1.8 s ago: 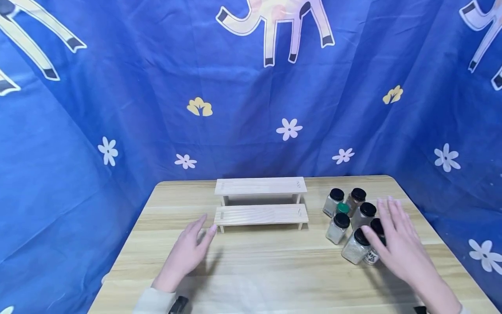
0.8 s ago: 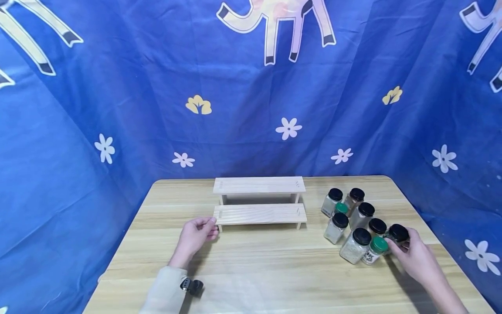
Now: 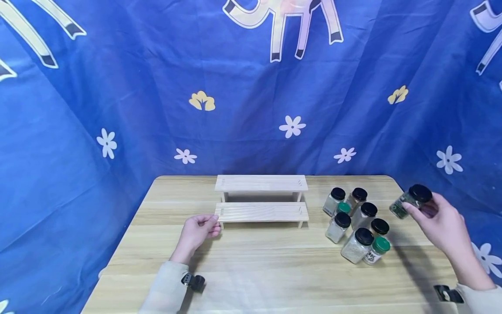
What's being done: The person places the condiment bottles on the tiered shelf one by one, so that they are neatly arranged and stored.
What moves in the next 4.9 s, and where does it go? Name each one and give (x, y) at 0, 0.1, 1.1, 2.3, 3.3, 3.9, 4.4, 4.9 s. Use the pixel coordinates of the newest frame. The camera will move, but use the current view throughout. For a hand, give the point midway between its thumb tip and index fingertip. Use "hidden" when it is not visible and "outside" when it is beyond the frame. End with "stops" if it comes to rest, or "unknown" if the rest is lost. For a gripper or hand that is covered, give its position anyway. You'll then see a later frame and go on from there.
black-lidded jar of green herbs: (411, 201) (400, 191) (262, 177) (229, 172) stops
right hand: (400, 201) (389, 190) (247, 175) (215, 167) (331, 176) (368, 213) (366, 220) (365, 222)

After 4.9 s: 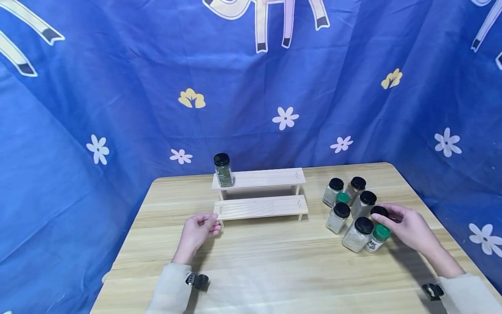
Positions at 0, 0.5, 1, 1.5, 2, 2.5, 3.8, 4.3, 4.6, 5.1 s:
black-lidded jar of tan powder: (376, 216) (380, 213) (382, 193) (332, 170) (279, 164) (253, 168) (243, 169) stops
right hand: (364, 212) (371, 207) (377, 181) (321, 158) (262, 154) (232, 160) (265, 150) (342, 180) (367, 209) (366, 230)

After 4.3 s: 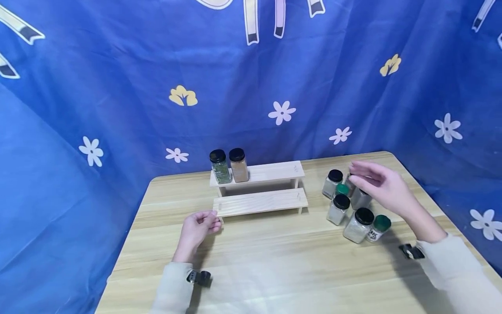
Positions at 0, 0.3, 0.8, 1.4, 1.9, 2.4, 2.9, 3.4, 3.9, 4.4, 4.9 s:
small green-capped labeled bottle: (377, 229) (377, 229) (378, 228) (380, 224) (388, 188) (329, 163) (281, 162) (262, 165) stops
right hand: (339, 173) (365, 201) (365, 223) (367, 225) (372, 193) (312, 168) (266, 165) (246, 166) (243, 167) (244, 168) (301, 154)

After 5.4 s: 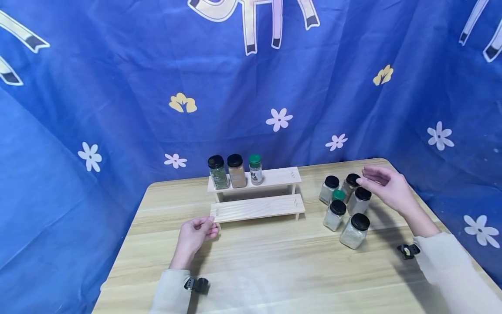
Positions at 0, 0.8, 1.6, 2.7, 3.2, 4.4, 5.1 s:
black-lidded jar of gray powder: (359, 201) (360, 201) (379, 184) (291, 161) (275, 167) stops
right hand: (349, 175) (345, 202) (365, 185) (275, 163) (260, 167) (325, 161) (344, 181)

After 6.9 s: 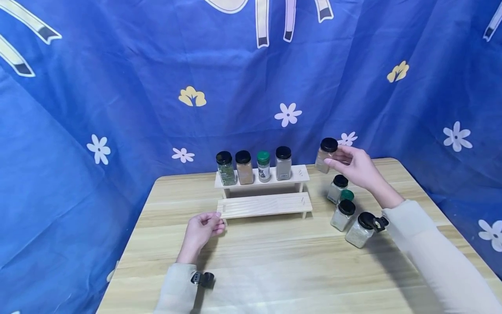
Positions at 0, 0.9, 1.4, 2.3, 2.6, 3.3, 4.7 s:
black-lidded jar of brown powder: (325, 155) (301, 161) stops
wide black-lidded jar of white powder: (361, 230) (361, 230) (361, 230) (361, 230) (361, 230) (361, 228) (251, 202)
right hand: (315, 156) (294, 157) (292, 159) (355, 182) (352, 210) (345, 227) (235, 203)

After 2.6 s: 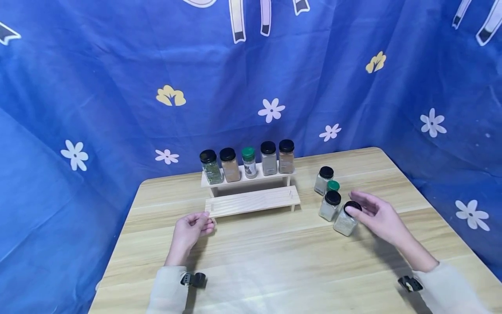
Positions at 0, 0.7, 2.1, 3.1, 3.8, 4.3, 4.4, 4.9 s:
wide black-lidded jar of white powder: (347, 219) (346, 219) (238, 199) (221, 196) stops
right hand: (338, 201) (332, 218) (221, 201) (202, 197) (239, 187) (306, 173) (318, 173) (324, 196)

